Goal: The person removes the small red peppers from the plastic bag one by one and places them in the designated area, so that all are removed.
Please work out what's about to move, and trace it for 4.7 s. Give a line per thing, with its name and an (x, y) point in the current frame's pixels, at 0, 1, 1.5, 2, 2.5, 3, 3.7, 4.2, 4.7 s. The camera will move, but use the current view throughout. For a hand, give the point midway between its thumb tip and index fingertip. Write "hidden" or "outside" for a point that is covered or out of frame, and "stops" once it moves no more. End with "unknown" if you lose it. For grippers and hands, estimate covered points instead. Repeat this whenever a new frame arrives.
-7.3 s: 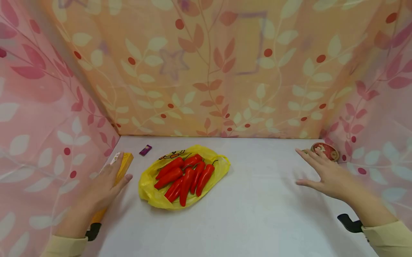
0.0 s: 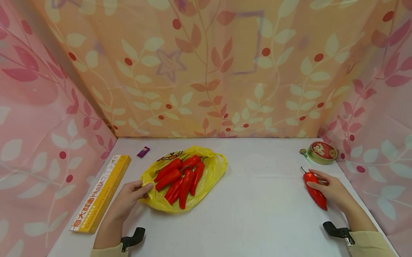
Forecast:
small red pepper: (185, 188) (185, 188) (185, 188) (185, 188) (185, 188) (185, 188) (185, 190) (184, 189) (193, 182)
right hand: (311, 176) (294, 162) (263, 165) (231, 171) (208, 173) (191, 175) (181, 178) (180, 178) (189, 169)

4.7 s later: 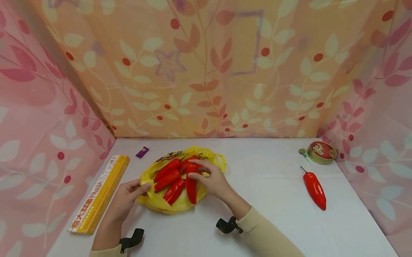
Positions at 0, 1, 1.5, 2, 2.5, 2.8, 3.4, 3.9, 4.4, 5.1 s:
small red pepper: (192, 183) (246, 185) (266, 184) (281, 183) (295, 186) (304, 188) stops
right hand: (188, 170) (242, 173) (264, 172) (278, 171) (292, 174) (299, 176) (301, 180) (301, 177) (278, 167) (243, 169)

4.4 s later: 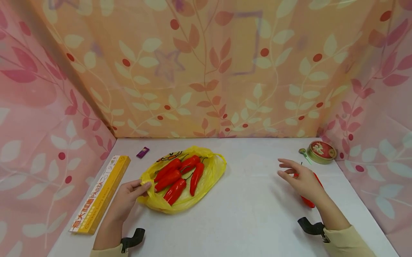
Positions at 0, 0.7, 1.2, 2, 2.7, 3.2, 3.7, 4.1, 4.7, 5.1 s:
small red pepper: (196, 178) (196, 178) (196, 178) (196, 178) (196, 178) (197, 179) (194, 187) (205, 189) (234, 189) (249, 189)
right hand: (278, 166) (243, 168) (223, 167) (201, 171) (191, 170) (192, 171) (190, 175) (201, 178) (229, 177) (245, 176)

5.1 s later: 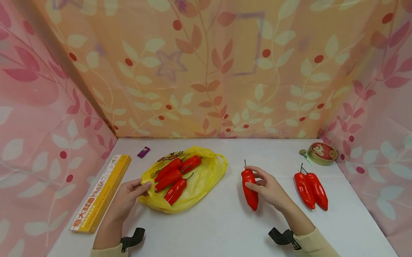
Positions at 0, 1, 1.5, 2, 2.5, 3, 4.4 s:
small red pepper: (250, 189) (290, 188) (295, 192) stops
right hand: (245, 176) (286, 179) (290, 182) (291, 182) (293, 183) (292, 180) (237, 166)

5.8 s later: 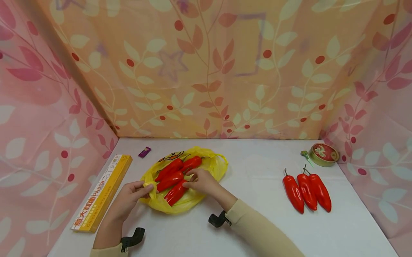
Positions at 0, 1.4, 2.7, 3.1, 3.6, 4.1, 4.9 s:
small red pepper: (176, 192) (189, 183) (236, 179) (248, 182) (269, 187) (281, 192) (286, 194)
right hand: (183, 182) (192, 167) (232, 165) (244, 169) (264, 174) (276, 180) (280, 181)

